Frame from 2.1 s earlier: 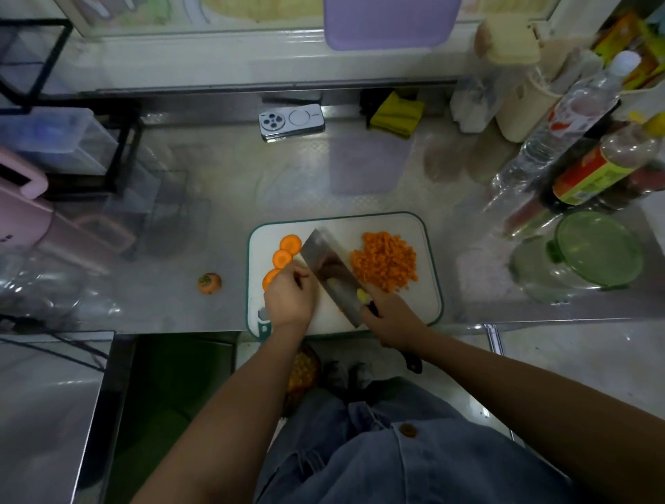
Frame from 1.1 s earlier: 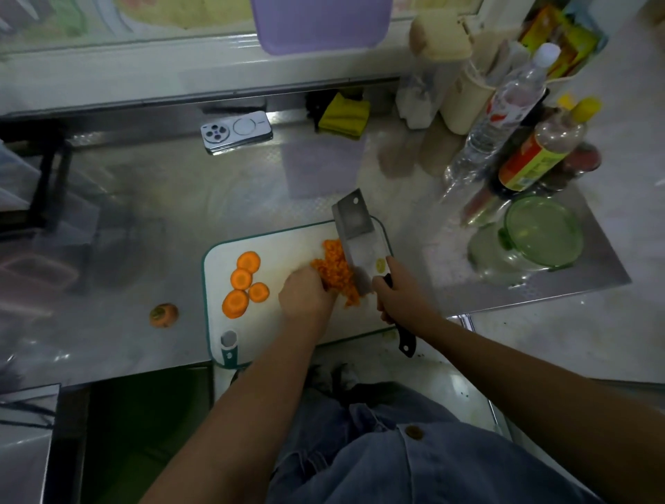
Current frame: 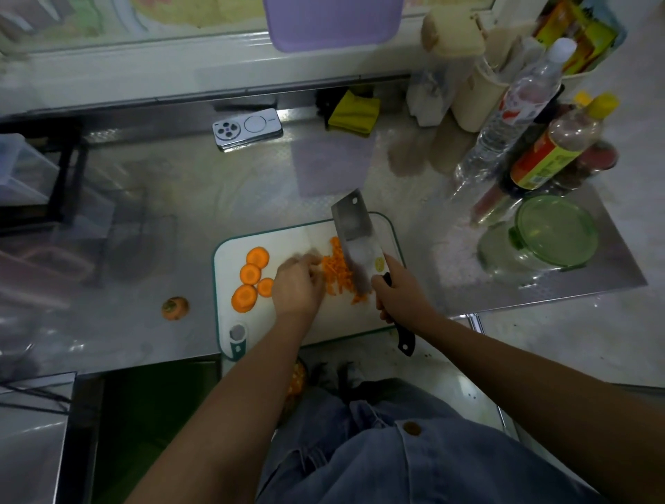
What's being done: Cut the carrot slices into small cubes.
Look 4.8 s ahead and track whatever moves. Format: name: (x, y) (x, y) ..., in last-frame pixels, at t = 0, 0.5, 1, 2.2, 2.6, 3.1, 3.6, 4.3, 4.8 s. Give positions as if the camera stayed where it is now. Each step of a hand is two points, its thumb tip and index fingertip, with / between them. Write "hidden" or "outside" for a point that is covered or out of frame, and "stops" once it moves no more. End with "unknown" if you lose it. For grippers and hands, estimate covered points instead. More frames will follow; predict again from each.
cleaver with black handle: (367, 254) (367, 250) (352, 260) (392, 229) (390, 228) (344, 258) (331, 267) (304, 263) (312, 270)
bunch of carrot strips: (321, 271) (329, 265) (305, 267) (359, 242) (357, 235) (304, 270) (300, 275) (297, 291) (294, 305)
left hand: (316, 272)/(317, 261) (324, 263)/(324, 260) (305, 270)/(296, 273) (356, 242)/(362, 240) (354, 231)/(354, 229) (298, 273)/(301, 271) (299, 278)/(301, 281) (291, 255)/(299, 270) (293, 258)/(300, 273)
right hand: (374, 275)/(372, 254) (372, 267)/(370, 255) (357, 276)/(360, 259) (397, 245)/(391, 240) (396, 246)/(391, 244) (351, 275)/(345, 259) (341, 287)/(343, 288) (326, 298)/(323, 279) (338, 267)/(343, 267)

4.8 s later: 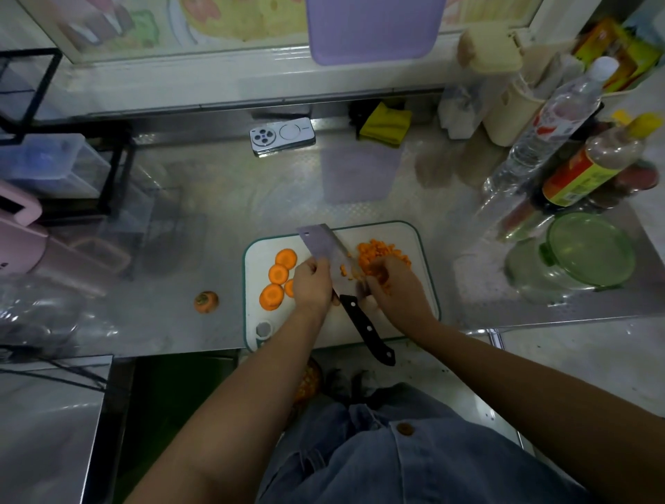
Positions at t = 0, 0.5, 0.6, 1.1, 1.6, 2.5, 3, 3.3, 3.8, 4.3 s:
cleaver with black handle: (339, 273) (327, 278) (324, 278) (292, 279) (324, 262) (325, 267) (354, 260) (365, 273) (375, 263) (352, 278)
bunch of carrot strips: (336, 301) (336, 301) (336, 301) hidden hidden hidden (324, 293) (335, 295) (344, 280) (328, 286)
left hand: (320, 261)/(327, 276) (308, 268)/(310, 285) (305, 270)/(307, 285) (271, 269)/(270, 287) (307, 254)/(312, 268) (303, 260)/(306, 276) (313, 267)/(316, 268) (325, 290)/(332, 278) (332, 287)/(329, 283) (328, 297)/(316, 278)
right hand: (365, 272)/(369, 272) (347, 283)/(352, 286) (345, 282)/(352, 287) (339, 285)/(342, 287) (335, 277)/(326, 251) (362, 264)/(360, 259) (358, 279)/(368, 288) (373, 292)/(381, 301) (382, 283)/(387, 288) (361, 299)/(370, 302)

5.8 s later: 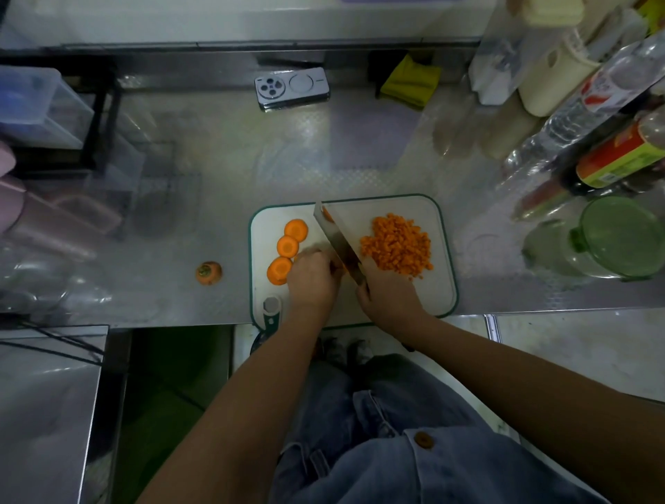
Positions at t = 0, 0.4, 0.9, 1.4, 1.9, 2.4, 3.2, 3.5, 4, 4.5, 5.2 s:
cleaver with black handle: (347, 255) (350, 249) (347, 247) (346, 257) (349, 252) (345, 255) (351, 250) (352, 251) (347, 256) (352, 262) (395, 239)
left hand: (336, 263)/(336, 262) (334, 267)/(332, 265) (333, 267)/(330, 269) (334, 267)/(331, 272) (331, 270)/(332, 267) (334, 268)/(329, 269) (335, 269)/(330, 271) (334, 270)/(330, 268) (335, 266)/(328, 269) (328, 265)/(323, 269) (377, 261)/(374, 236)
right hand: (361, 280)/(358, 256) (360, 275)/(361, 261) (359, 274)/(360, 256) (361, 281)/(358, 262) (363, 277)/(364, 264) (362, 282)/(360, 262) (364, 276)/(364, 265) (365, 277)/(365, 263) (362, 283)/(360, 265) (364, 283)/(365, 273) (397, 257)/(391, 253)

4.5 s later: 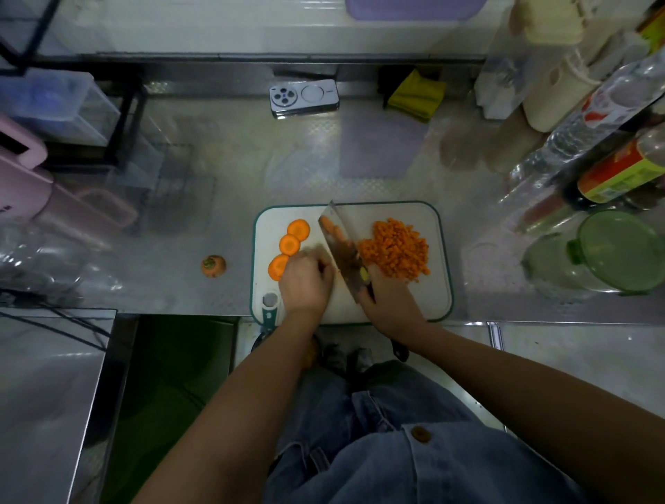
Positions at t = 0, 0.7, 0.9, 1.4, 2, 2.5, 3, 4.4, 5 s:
cleaver with black handle: (349, 262) (392, 241) (408, 238) (419, 232) (423, 233) (360, 254) (346, 251) (351, 257) (360, 272)
round carrot slice: (289, 245) (289, 245) (289, 245) (289, 245) (289, 245) (289, 245) (289, 245) (335, 268) (339, 274)
left hand: (327, 264)/(322, 267) (372, 260)/(371, 237) (381, 254)/(370, 235) (397, 259)/(396, 231) (369, 229)/(381, 239) (324, 262)/(313, 255) (276, 265)/(271, 251) (334, 262)/(324, 263) (341, 278)/(328, 272)
right hand: (360, 282)/(361, 273) (392, 258)/(388, 254) (411, 256)/(404, 257) (416, 249)/(411, 249) (421, 253)/(424, 259) (370, 278)/(379, 280) (356, 278)/(363, 270) (361, 285)/(368, 276) (371, 300)/(377, 290)

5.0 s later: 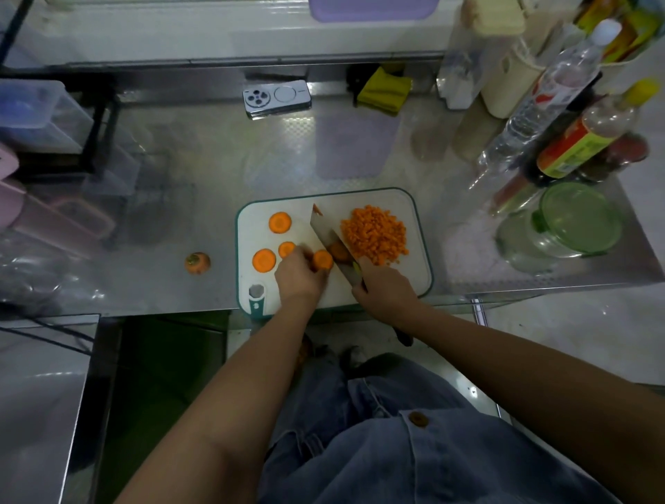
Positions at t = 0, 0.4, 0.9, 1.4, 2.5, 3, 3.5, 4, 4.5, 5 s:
cleaver with black handle: (343, 256) (345, 251) (343, 250) (334, 245) (331, 238) (336, 249) (332, 239) (327, 247) (323, 236) (325, 248)
right hand: (355, 281)/(360, 272) (357, 273)/(361, 266) (354, 276)/(361, 269) (351, 276)/(352, 265) (345, 263)/(347, 255) (349, 275)/(350, 266) (342, 262)/(346, 253) (342, 277)/(344, 265) (337, 263)/(341, 255) (339, 276)/(339, 264)

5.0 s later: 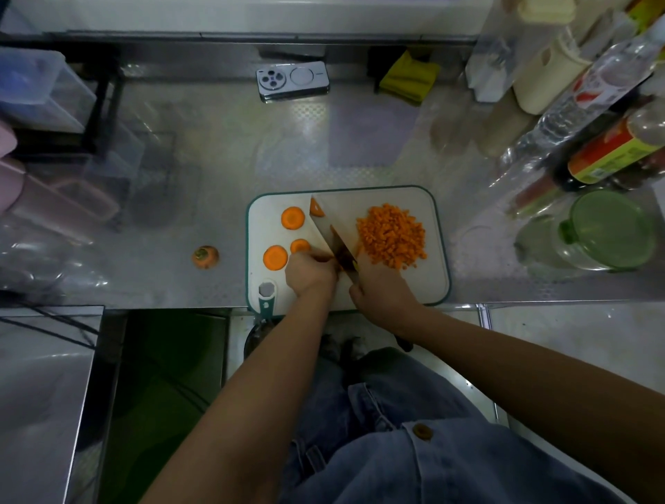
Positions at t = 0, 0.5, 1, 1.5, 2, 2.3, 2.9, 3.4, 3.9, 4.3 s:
cleaver with black handle: (341, 249) (349, 227) (389, 223) (390, 221) (396, 219) (387, 217) (371, 235) (366, 239) (361, 238) (353, 230)
round carrot slice: (341, 264) (343, 255) (353, 255) (350, 256) (362, 248) (347, 248) (342, 247) stops
left hand: (334, 258)/(331, 258) (340, 256)/(334, 259) (336, 270)/(351, 247) (345, 268)/(349, 245) (348, 256)/(349, 248) (349, 232)/(338, 234) (341, 255)/(338, 225) (343, 265)/(341, 231) (327, 265)/(323, 245) (336, 262)/(326, 251)
right hand: (354, 280)/(354, 267) (361, 256)/(363, 244) (391, 250)/(393, 248) (391, 248)/(396, 248) (399, 247)/(401, 245) (392, 243)/(391, 237) (375, 257)/(382, 257) (375, 263)/(380, 256) (369, 266)/(375, 259) (364, 257)/(367, 249)

